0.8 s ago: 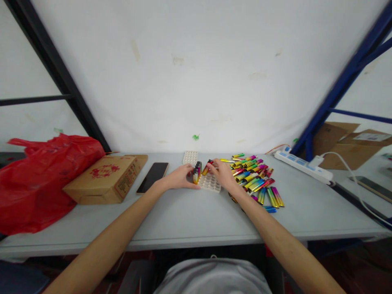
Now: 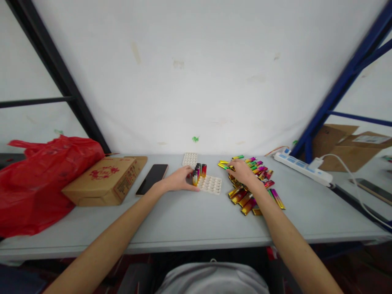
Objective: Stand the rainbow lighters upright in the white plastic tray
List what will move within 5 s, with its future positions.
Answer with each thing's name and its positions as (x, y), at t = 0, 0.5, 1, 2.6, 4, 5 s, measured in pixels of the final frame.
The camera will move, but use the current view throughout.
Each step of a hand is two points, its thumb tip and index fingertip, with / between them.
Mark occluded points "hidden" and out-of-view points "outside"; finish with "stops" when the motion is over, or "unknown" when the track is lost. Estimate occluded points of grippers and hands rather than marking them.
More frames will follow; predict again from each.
green and gold lighter: (224, 167) (229, 163) (222, 165) (216, 169) (203, 172) (203, 172)
right hand: (228, 169)/(227, 167) (227, 162)/(227, 163) (224, 154)/(225, 161) (216, 160)/(209, 170) (224, 161)/(224, 165) (218, 161)/(221, 157)

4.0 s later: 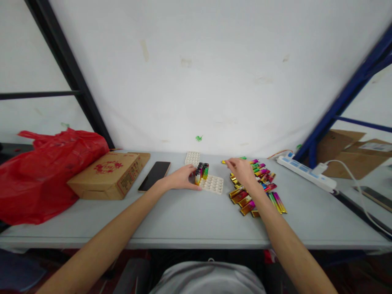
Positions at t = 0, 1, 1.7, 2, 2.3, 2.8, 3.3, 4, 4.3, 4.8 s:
silver and gold lighter: (227, 163) (223, 161) (220, 165) (220, 165) (220, 167) (221, 167) (215, 170) (206, 175) stops
right hand: (226, 161)/(226, 166) (220, 161)/(223, 158) (216, 162)/(216, 166) (215, 162)/(220, 175) (214, 164)/(223, 177) (214, 165)/(221, 176) (211, 170)/(210, 170) (204, 175)/(206, 173) (203, 175)/(207, 175) (237, 156)/(236, 159)

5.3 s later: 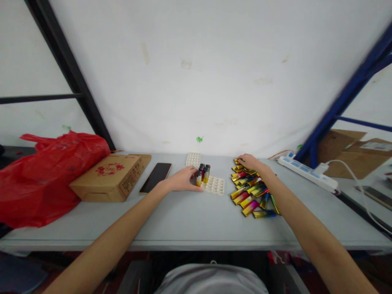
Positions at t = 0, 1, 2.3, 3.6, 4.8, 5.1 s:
green and gold lighter: (239, 160) (232, 156) (222, 171) (207, 178) stops
blue and gold lighter: hidden (226, 170) (226, 170) (226, 170) (227, 162) (226, 165)
right hand: (239, 160)/(237, 161) (228, 148)/(231, 158) (214, 168)/(220, 179) (202, 180)/(208, 180) (227, 164)/(223, 164) (222, 164)/(224, 165)

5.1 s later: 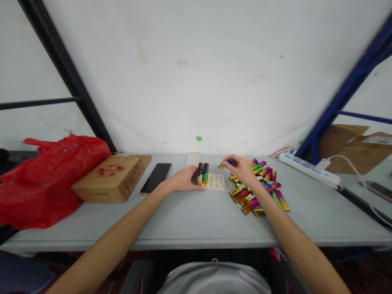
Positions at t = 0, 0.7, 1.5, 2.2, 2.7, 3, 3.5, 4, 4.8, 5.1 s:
blue and gold lighter: (225, 163) (222, 168) hidden (210, 174) (207, 177) (205, 177) (202, 180) stops
red and gold lighter: hidden hidden hidden hidden hidden hidden hidden (238, 175) (227, 166) (226, 168)
right hand: (221, 162)/(224, 163) (219, 157)/(221, 172) unknown

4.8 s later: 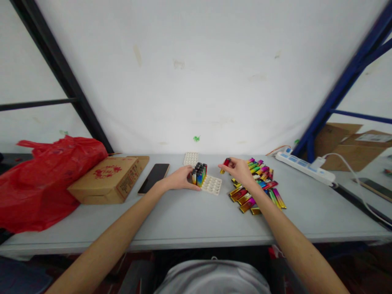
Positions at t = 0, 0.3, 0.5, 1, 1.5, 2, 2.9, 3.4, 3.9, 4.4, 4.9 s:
red and gold lighter: (225, 166) (224, 167) (222, 167) (222, 170) (223, 169) (220, 169) (210, 171) stops
green and gold lighter: (232, 164) (232, 164) (232, 164) (232, 164) (232, 164) (232, 164) (232, 164) (232, 164) (232, 164) (230, 162) (224, 168)
right hand: (219, 162)/(228, 169) (219, 161)/(222, 169) (217, 161)/(217, 167) (220, 156)/(223, 174) (221, 162)/(225, 173) (218, 159)/(213, 170) (210, 171)/(209, 167) (222, 166)/(219, 165) (238, 173)/(229, 169) (229, 163)/(226, 162) (220, 160)/(219, 169)

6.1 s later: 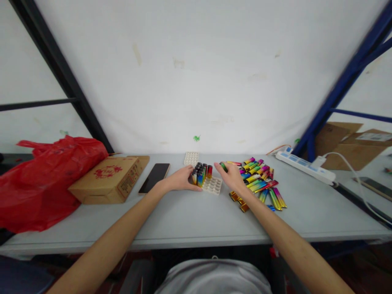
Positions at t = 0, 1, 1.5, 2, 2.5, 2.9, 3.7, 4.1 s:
green and gold lighter: (224, 167) (218, 166) (210, 173) stops
right hand: (215, 163)/(225, 173) (214, 165)/(215, 171) (209, 173)/(212, 177) (210, 172)/(218, 179) (240, 162)/(245, 157) (244, 160)/(247, 154) (243, 159)/(249, 155) (241, 158)/(245, 151)

